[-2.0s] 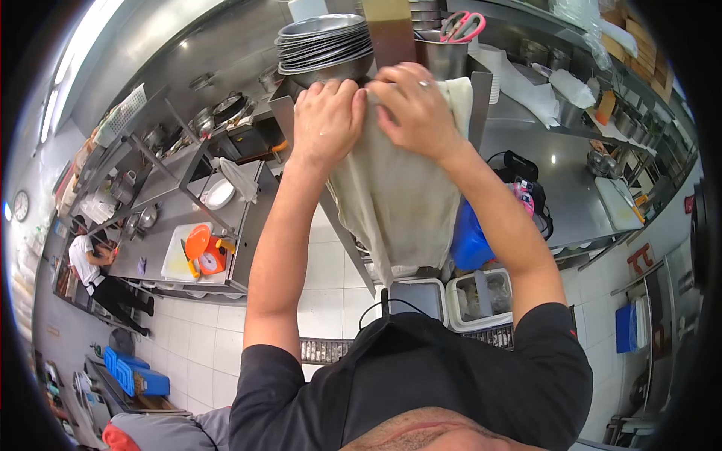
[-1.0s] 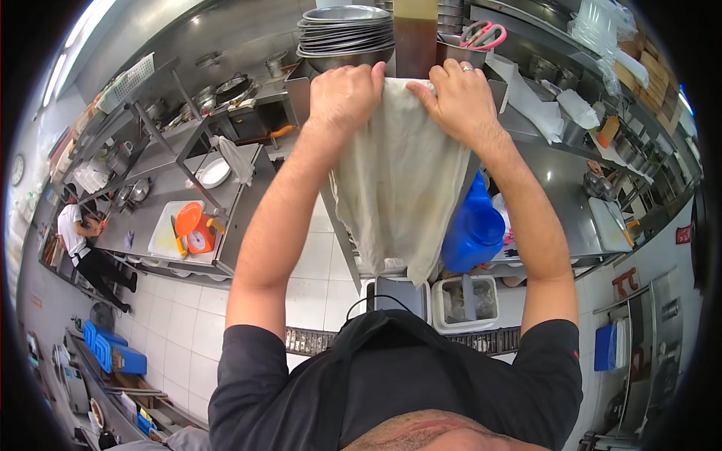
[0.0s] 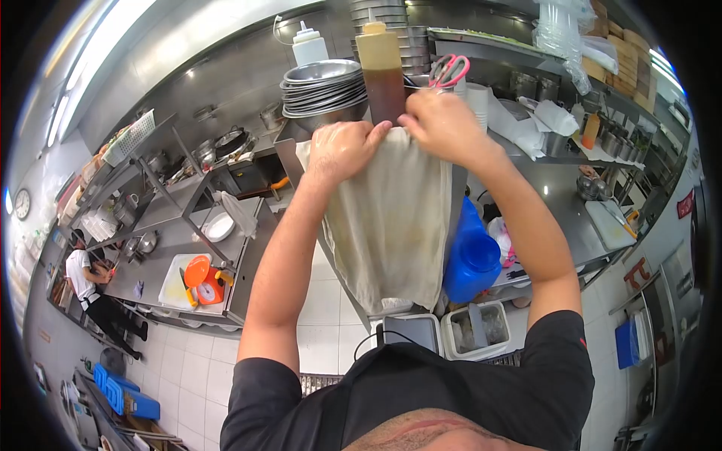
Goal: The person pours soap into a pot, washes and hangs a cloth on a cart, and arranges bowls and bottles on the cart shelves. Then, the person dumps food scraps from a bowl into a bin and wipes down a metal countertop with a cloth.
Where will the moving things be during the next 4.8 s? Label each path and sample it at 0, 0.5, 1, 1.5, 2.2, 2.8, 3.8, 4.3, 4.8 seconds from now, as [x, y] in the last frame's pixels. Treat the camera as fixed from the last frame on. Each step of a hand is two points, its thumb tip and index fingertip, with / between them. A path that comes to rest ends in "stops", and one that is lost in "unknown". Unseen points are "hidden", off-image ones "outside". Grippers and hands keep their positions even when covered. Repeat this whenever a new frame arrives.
steel pot holding pink scissors: [438, 87] [430, 101] [431, 18] [389, 12] [407, 36] stops
squeeze bottle of brown sauce: [382, 74] [382, 74] [382, 74] [382, 74] [382, 80] [425, 77] [397, 63] [385, 70] [375, 76]
white translucent squeeze bottle: [310, 48] [310, 48] [310, 48] [310, 48] [310, 48] [310, 48] [306, 27] [317, 27] [331, 27]
left hand: [389, 128]/[367, 140] [388, 137]/[370, 132] [388, 133]/[370, 138] [346, 146]/[342, 130] [237, 272]/[237, 265] [224, 227]/[225, 215] outside unknown
right hand: [409, 114]/[420, 110] [433, 103]/[443, 90] [431, 13]/[451, 9] [391, 14]/[407, 6] [342, 81]/[389, 54] [389, 72]/[426, 58] [344, 17]/outside unknown

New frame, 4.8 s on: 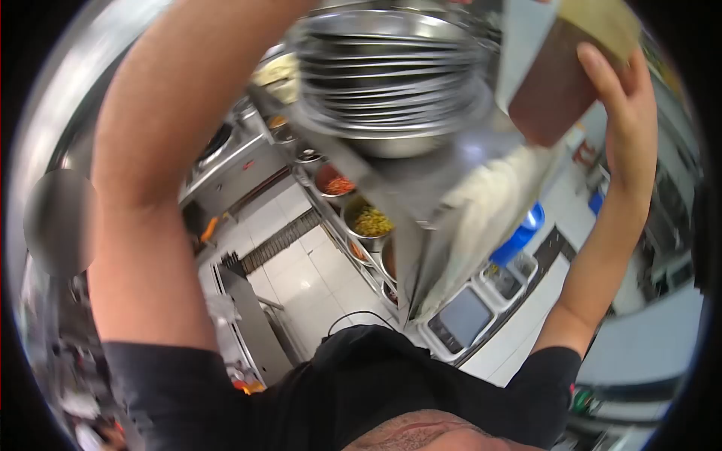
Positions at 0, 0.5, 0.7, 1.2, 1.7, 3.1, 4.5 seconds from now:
squeeze bottle of brown sauce: [573, 65] [523, 42] [521, 56] stops
stack of shallow steel bowls: [389, 85] [389, 85] [379, 70] [397, 58] hidden [315, 188] [313, 194]
left hand: [556, 3]/outside [285, 89]/[301, 42] [298, 133]/[322, 52] [270, 123]/[325, 62] [162, 239]/[179, 151] [322, 207]/[308, 185] [323, 321]/[318, 320]
right hand: [588, 51]/[591, 21] [501, 51]/[541, 11] [501, 70]/[545, 32] [399, 27]/[423, 53] [165, 134]/[208, 108] [356, 198]/[363, 187] [349, 296]/[351, 288]

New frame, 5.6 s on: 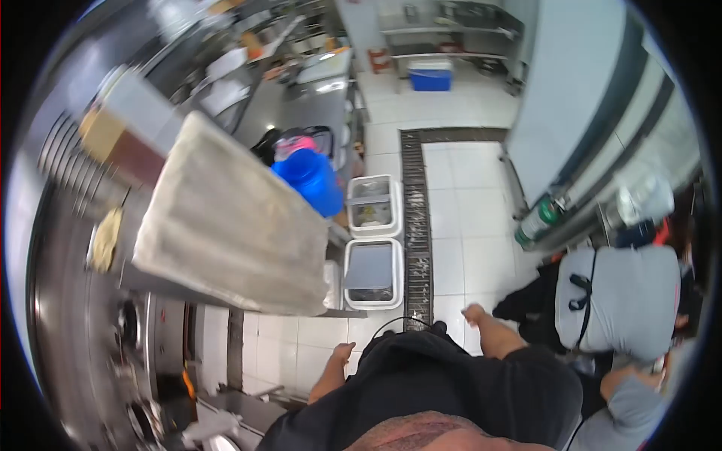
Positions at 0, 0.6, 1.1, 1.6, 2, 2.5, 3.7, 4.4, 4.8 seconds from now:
left hand: [358, 342]/[352, 344] [378, 298]/[376, 304] [407, 257]/[405, 268] [420, 188]/[421, 198] [405, 116]/[400, 122] [434, 78]/[433, 83] [428, 29]/[423, 28] [439, 37]/[433, 39] [442, 44]/[437, 49]
right hand: [461, 314]/[466, 320] [482, 253]/[485, 255] [506, 204]/[508, 206] [483, 134]/[485, 138] [501, 115]/[501, 119] [512, 111]/[510, 111] [458, 8]/[458, 10] [443, 8]/[446, 8] [446, 6]/[450, 7]

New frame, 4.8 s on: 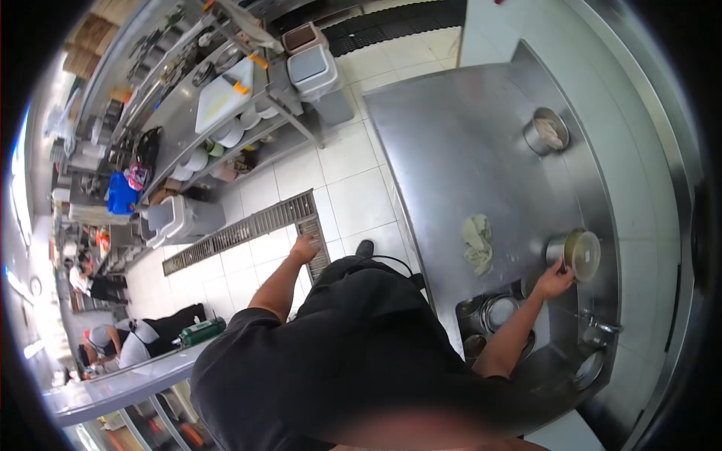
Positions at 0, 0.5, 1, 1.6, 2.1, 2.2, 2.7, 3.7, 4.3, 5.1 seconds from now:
steel pot for green vegetable scraps: [569, 253] [475, 145] [316, 62] [302, 54] [322, 53] [326, 53] [338, 49] [302, 62] stops
round clear plastic container: [584, 255] [491, 137] [328, 53] [295, 48] [286, 42] [289, 48] [305, 62] hidden hidden hidden
grey swing lid of a trash bin: [308, 65] [308, 65] [308, 65] [308, 65] [308, 65] [308, 65] [306, 60] [304, 54] stops
left hand: [320, 248]/[312, 237] [280, 218]/[277, 218] [254, 191]/[253, 194] [285, 52]/[287, 48] [284, 45]/[284, 43] [287, 51]/[288, 48] [303, 60]/[305, 60] [261, 33]/[262, 29] [254, 47]/[255, 45] [268, 47]/[269, 44]
right hand: [562, 255]/[567, 266] [455, 159]/[467, 162] [315, 76]/[320, 70] [302, 57]/[304, 51] [320, 57]/[323, 52] [325, 56]/[328, 51] [336, 50]/[338, 45] [300, 47]/[311, 56] [305, 45]/[309, 53] [310, 50]/[312, 54]

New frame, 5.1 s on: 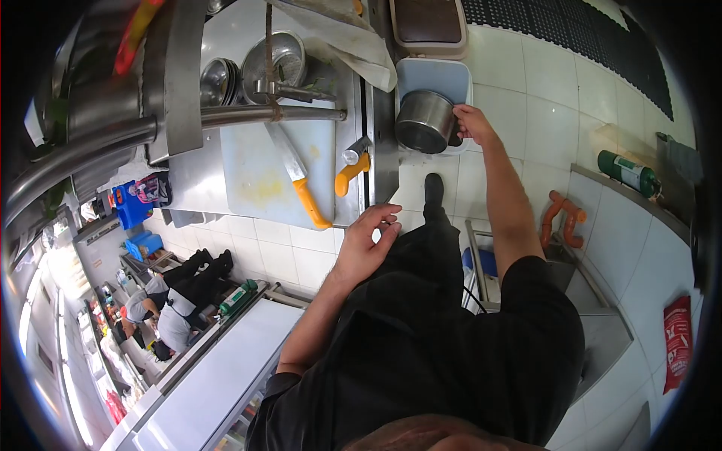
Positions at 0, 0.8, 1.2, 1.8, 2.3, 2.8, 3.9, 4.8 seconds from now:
steel pot for green vegetable scraps: [426, 121] [436, 129] [432, 155] [437, 172] [444, 174] [440, 171] [433, 186] [423, 270]
left hand: [396, 228]/[398, 210] [399, 223]/[400, 205] [401, 228]/[402, 210] [422, 189]/[399, 178] [424, 187]/[400, 167] [422, 184]/[400, 166] [420, 196]/[402, 182] [403, 254]/[406, 253]
right hand: [454, 107]/[452, 111] [461, 111]/[457, 124] [438, 170]/[451, 164] [454, 202]/[460, 189] [450, 139]/[444, 137] [425, 135]/[429, 134] [424, 152]/[428, 148] [476, 235]/[481, 230]

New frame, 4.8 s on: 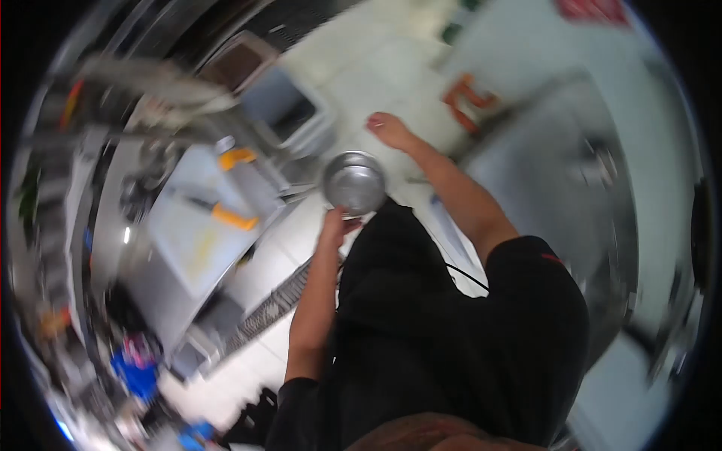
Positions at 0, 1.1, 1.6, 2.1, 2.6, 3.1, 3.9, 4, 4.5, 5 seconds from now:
steel pot for green vegetable scraps: [354, 184] [586, 341] [590, 311] [597, 313] hidden hidden hidden hidden hidden hidden
small steel pot for pale scraps: hidden [603, 175] [603, 175] [603, 175] [579, 181] [403, 138] [283, 119] [282, 115] [269, 87] [445, 115]
left hand: [343, 206]/[350, 208] [561, 321]/[557, 307] [518, 302]/[539, 267] [520, 274]/[536, 254] [516, 255]/[517, 245] [326, 305]/[311, 303] [347, 318]/[341, 322] [313, 292]/[306, 295] [357, 324]/[351, 328] [348, 313]/[347, 312]
right hand: [367, 126]/[370, 124] [571, 341]/[571, 335] [574, 314]/[568, 311] [602, 213]/[610, 201] [576, 189]/[579, 187] [424, 142]/[428, 139] [283, 91]/[299, 105] [285, 87]/[298, 102] [285, 60]/[289, 78] [459, 157]/[472, 145]

